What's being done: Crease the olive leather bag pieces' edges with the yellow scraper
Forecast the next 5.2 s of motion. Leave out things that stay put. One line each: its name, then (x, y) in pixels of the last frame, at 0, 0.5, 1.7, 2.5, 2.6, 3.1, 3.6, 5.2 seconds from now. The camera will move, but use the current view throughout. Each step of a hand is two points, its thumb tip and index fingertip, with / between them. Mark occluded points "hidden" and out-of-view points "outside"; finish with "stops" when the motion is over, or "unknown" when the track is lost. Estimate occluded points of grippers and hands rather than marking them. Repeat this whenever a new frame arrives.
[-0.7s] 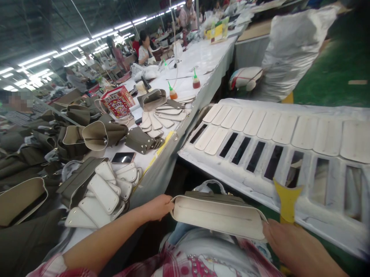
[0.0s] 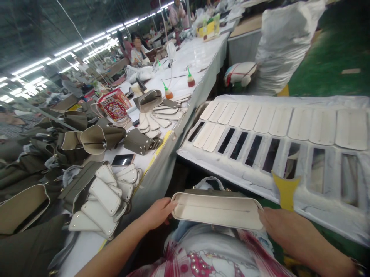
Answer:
olive leather bag with cream panel: (217, 210) (217, 210) (217, 209) (212, 213) (212, 214) (202, 210) (201, 208) hidden
left hand: (175, 201)/(174, 211) (177, 202)/(171, 211) (178, 203)/(171, 210) (180, 202)/(172, 210) (187, 207)/(181, 210) (242, 244)/(247, 223) (239, 240)/(239, 223) unknown

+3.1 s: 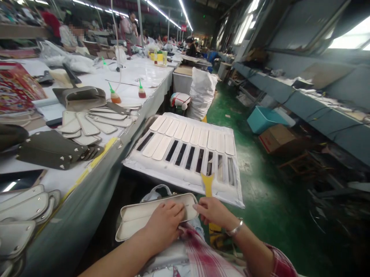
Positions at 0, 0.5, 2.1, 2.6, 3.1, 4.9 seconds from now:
olive leather bag with cream panel: (151, 215) (150, 214) hidden (159, 216) (154, 211) (158, 215)

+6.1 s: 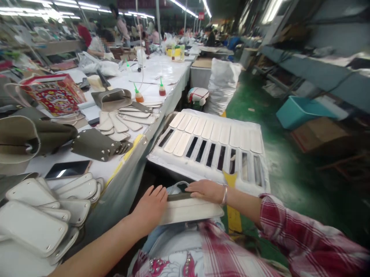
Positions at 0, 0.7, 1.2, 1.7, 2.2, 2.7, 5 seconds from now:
olive leather bag with cream panel: (185, 209) (179, 211) (180, 208) (177, 206) (187, 207) (183, 205) (181, 203)
left hand: (161, 206)/(170, 195) (205, 218)/(207, 223) (207, 216)/(207, 217) (203, 218)/(202, 218) (185, 213)/(183, 217) (175, 216)/(173, 212) (219, 225)/(214, 193)
right hand: (194, 195)/(186, 191) (221, 218)/(220, 221) (217, 214)/(222, 229) (207, 210)/(204, 231) (198, 211)/(191, 228) (184, 213)/(177, 232) (234, 180)/(237, 182)

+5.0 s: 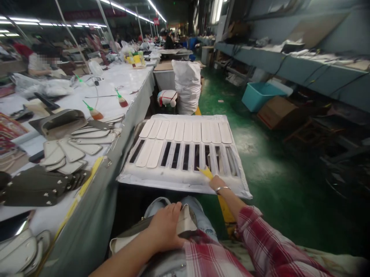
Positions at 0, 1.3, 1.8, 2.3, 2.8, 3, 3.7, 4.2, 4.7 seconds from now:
olive leather bag with cream panel: (145, 231) (153, 228) (153, 230) (155, 230) (156, 227) (156, 227) (159, 227) (162, 227) (163, 220)
yellow scraper: (208, 174) (194, 202) (194, 203) (195, 202) (195, 196) (196, 195) (200, 201) (205, 203) (211, 200)
left hand: (188, 243)/(183, 205) (169, 187)/(186, 207) (175, 199)/(178, 212) (176, 199)/(181, 209) (177, 199)/(179, 211) (177, 201)/(180, 213) (181, 203)/(182, 215) (186, 204)/(189, 213) (187, 204)/(193, 207)
right hand: (208, 179)/(211, 180) (174, 188)/(185, 194) (173, 193)/(184, 198) (173, 195)/(183, 199) (172, 196)/(183, 198) (173, 198)/(183, 198) (177, 200)/(187, 203) (181, 200)/(190, 204) (184, 201)/(190, 207)

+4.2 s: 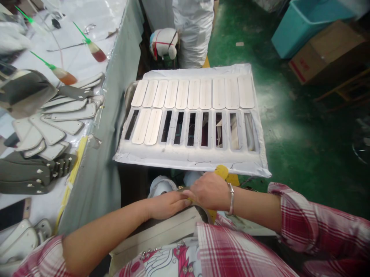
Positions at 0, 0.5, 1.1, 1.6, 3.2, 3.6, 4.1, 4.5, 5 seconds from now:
olive leather bag with cream panel: (161, 232) (161, 224) (155, 242) (165, 240) (140, 241) (137, 240) (136, 237) (135, 239) (136, 234)
yellow scraper: (215, 192) (223, 187) (234, 216) (251, 253) (224, 246) (219, 247) (215, 250) (210, 248) (205, 247)
left hand: (191, 201)/(196, 209) (193, 201)/(201, 202) (192, 209)/(199, 203) (193, 208)/(198, 194) (188, 234)/(196, 201) (183, 235)/(195, 204) (181, 233)/(194, 203) (191, 253)/(191, 200) (187, 247)/(191, 198)
right hand: (185, 194)/(197, 195) (189, 194)/(197, 198) (225, 196)/(229, 210) (252, 250)/(241, 237) (206, 234)/(205, 228) (201, 231)/(200, 225) (198, 230)/(196, 223) unknown

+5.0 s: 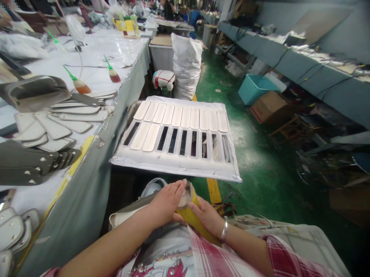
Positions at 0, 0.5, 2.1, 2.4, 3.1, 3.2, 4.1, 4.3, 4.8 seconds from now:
olive leather bag with cream panel: (142, 211) (140, 213) (144, 216) (144, 216) (143, 220) (136, 220) (150, 211) (150, 210) (143, 210)
yellow scraper: (197, 219) (222, 218) (201, 164) (184, 165) (134, 203) (130, 196) (115, 198) (117, 196) (121, 194)
left hand: (183, 222)/(188, 182) (184, 227)/(184, 187) (186, 221)/(181, 186) (188, 222)/(182, 187) (99, 226)/(110, 211) (96, 229)/(102, 218) (105, 233)/(114, 222) (104, 233)/(115, 222) (103, 226)/(115, 212)
right hand: (189, 202)/(189, 204) (211, 203)/(210, 203) (192, 161)/(190, 160) (172, 167)/(171, 166) (124, 203)/(134, 193) (110, 199)/(124, 195) (87, 223)/(109, 208) (91, 223)/(111, 209) (95, 216)/(115, 207)

